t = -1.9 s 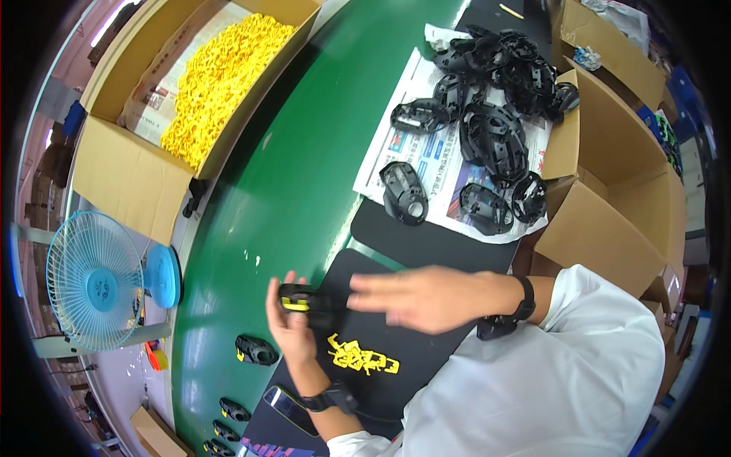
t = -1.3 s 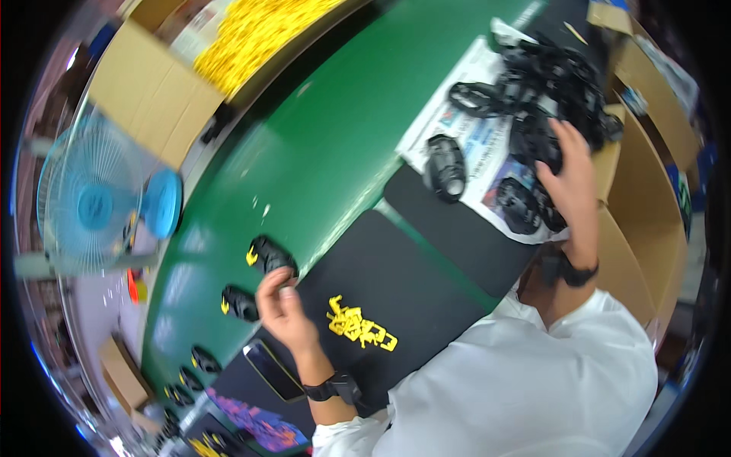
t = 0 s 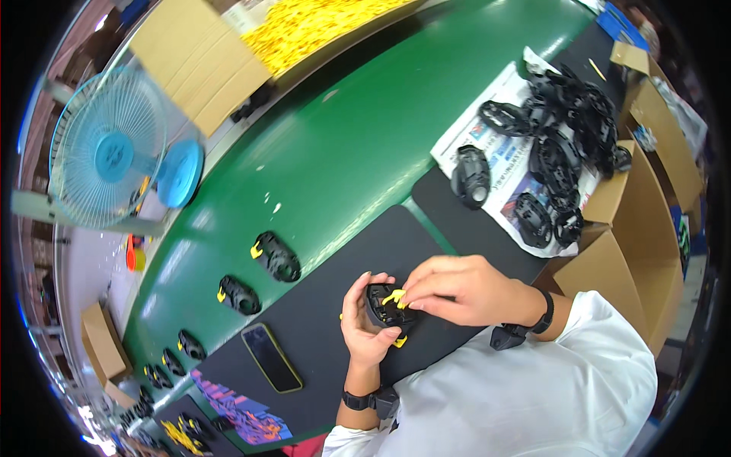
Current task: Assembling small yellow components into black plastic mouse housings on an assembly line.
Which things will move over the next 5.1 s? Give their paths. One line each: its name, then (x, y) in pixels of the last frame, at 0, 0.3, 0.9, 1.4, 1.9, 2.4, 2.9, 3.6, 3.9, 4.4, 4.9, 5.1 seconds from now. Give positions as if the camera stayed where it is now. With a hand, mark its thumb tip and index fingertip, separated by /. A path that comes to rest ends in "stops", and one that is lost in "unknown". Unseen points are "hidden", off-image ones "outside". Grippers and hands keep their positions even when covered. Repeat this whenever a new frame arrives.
black mouse housing: (388, 306) (397, 295) (393, 296) (378, 291) (381, 294) (345, 232) (289, 230) stops
black mouse housing: (555, 160) (555, 160) (555, 160) (555, 160) (555, 160) (555, 160) (553, 158) (401, 361) (361, 377) (355, 325) (384, 303) (387, 299)
small yellow plastic clip: (395, 298) (411, 310) (404, 303) (392, 294) (397, 297) (349, 230) (270, 218) stops
small yellow plastic clip: hidden hidden hidden hidden hidden hidden hidden hidden (355, 304) (389, 282) (398, 313) (399, 308)
left hand: (397, 331)/(365, 272) (416, 319)/(374, 265) (421, 322)/(371, 269) (413, 317)/(358, 268) (402, 308)/(352, 281) (344, 243)/(327, 204) (262, 233)/(252, 214) (416, 389)/(415, 334) (357, 396)/(366, 346) (340, 347)/(341, 296) (406, 321)/(363, 281) (412, 319)/(368, 276)
right hand: (416, 307)/(405, 298) (426, 312)/(415, 305) (421, 313)/(407, 306) (415, 313)/(391, 305) (431, 322)/(399, 317) (473, 250)/(463, 224) (542, 184)/(554, 152) (400, 359)/(393, 331) (376, 309)/(363, 301) (394, 292)/(381, 279) (420, 320)/(401, 312) (423, 312)/(404, 307)

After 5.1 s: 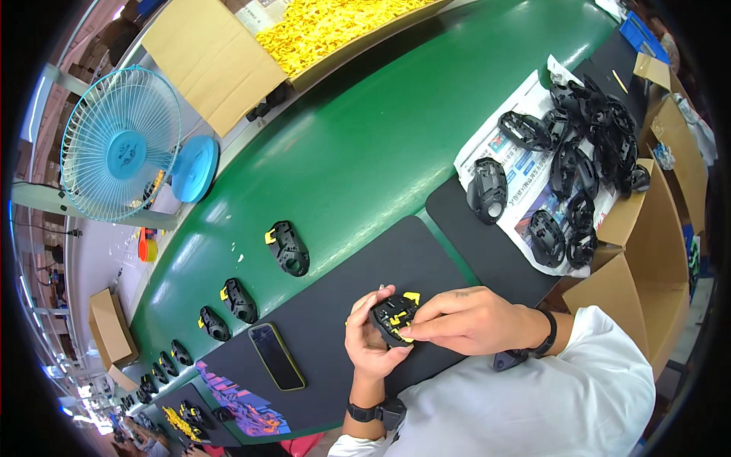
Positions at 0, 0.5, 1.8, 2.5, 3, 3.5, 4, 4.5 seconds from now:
black mouse housing: (392, 320) (385, 310) (313, 227) stops
black mouse housing: (563, 170) (563, 170) (438, 351) (377, 344) (399, 313) (394, 308) (407, 291) (350, 206)
small yellow plastic clip: (402, 332) (392, 327) (291, 224) stops
small yellow plastic clip: hidden hidden (406, 297) (411, 298) (406, 319) (403, 316) (421, 294) (339, 189)
left hand: (415, 341)/(373, 297) (411, 333)/(363, 295) (401, 363)/(431, 283) (365, 362)/(368, 316) (419, 334)/(379, 284) (421, 330)/(375, 286) (430, 316)/(385, 280) (331, 183)/(345, 166)
right hand: (425, 337)/(407, 335) (430, 340)/(401, 338) (464, 344)/(432, 343) (418, 307)/(416, 293) (424, 330)/(410, 317) (424, 328)/(402, 324) (444, 323)/(424, 315) (556, 229)/(563, 202)

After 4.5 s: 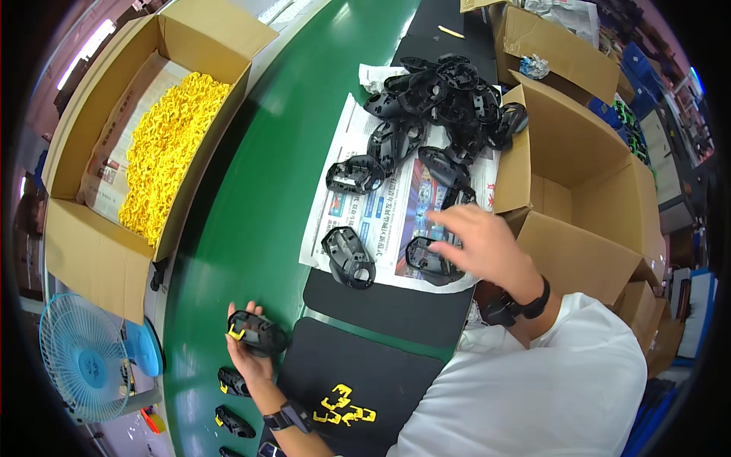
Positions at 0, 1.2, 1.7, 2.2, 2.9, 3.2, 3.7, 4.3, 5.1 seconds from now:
black mouse housing: (257, 332) (242, 365) stops
black mouse housing: (458, 200) (335, 439) (355, 382) (331, 376) (331, 399) (338, 392) (350, 381) (335, 377) (324, 375)
small yellow plastic clip: (235, 332) (225, 368) stops
small yellow plastic clip: hidden (345, 375) (353, 383) (375, 361) (440, 345) (443, 346) (410, 390) (335, 390) (331, 387)
left hand: (227, 332)/(233, 304) outside/(288, 431) (349, 417)/(311, 373) (338, 395)/(296, 363) (335, 418)/(305, 379) (342, 410)/(311, 371) (359, 407)/(324, 358) (364, 394)/(308, 360) (360, 383)/(299, 359)
right hand: (436, 252)/(428, 223) (356, 379)/(342, 381) (360, 385)/(340, 384) (343, 346)/(335, 345) (445, 348)/(432, 346) (449, 344)/(441, 339) (426, 390)/(408, 396) (359, 386)/(340, 390) (366, 383)/(337, 391)

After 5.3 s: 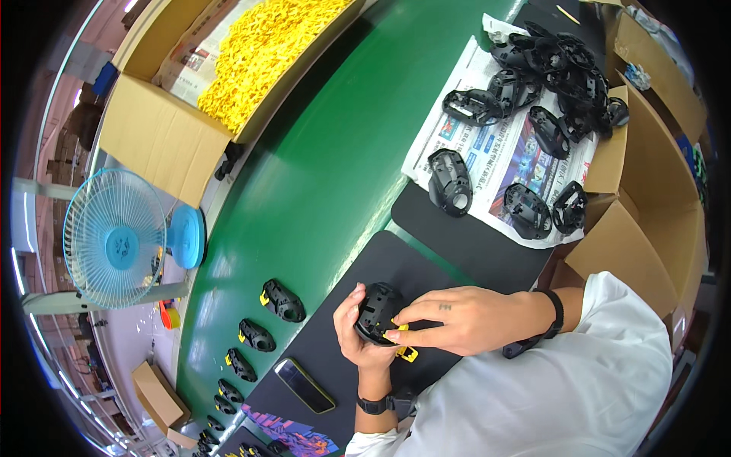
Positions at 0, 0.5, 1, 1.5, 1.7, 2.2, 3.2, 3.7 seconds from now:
black mouse housing: (379, 313) (320, 247) (291, 253) stops
black mouse housing: (472, 106) (472, 106) (472, 105) (397, 340) (347, 387) (351, 376) (391, 311) (394, 309)
small yellow plastic clip: (392, 332) (303, 245) (275, 241) stops
small yellow plastic clip: hidden hidden hidden hidden (370, 331) (380, 324) (401, 315) (405, 315)
left hand: (407, 319)/(353, 302) (297, 247)/(303, 219) (285, 263)/(274, 249) (397, 383)/(350, 311) (364, 406)/(323, 357) (341, 393)/(331, 340) (420, 330)/(377, 285) (422, 330)/(374, 284)
right hand: (425, 341)/(394, 340) (467, 250)/(448, 222) (501, 155)/(477, 130) (448, 316)/(440, 298) (391, 334)/(377, 327) (392, 323)/(375, 324) (418, 324)/(406, 320) (420, 317)/(406, 312)

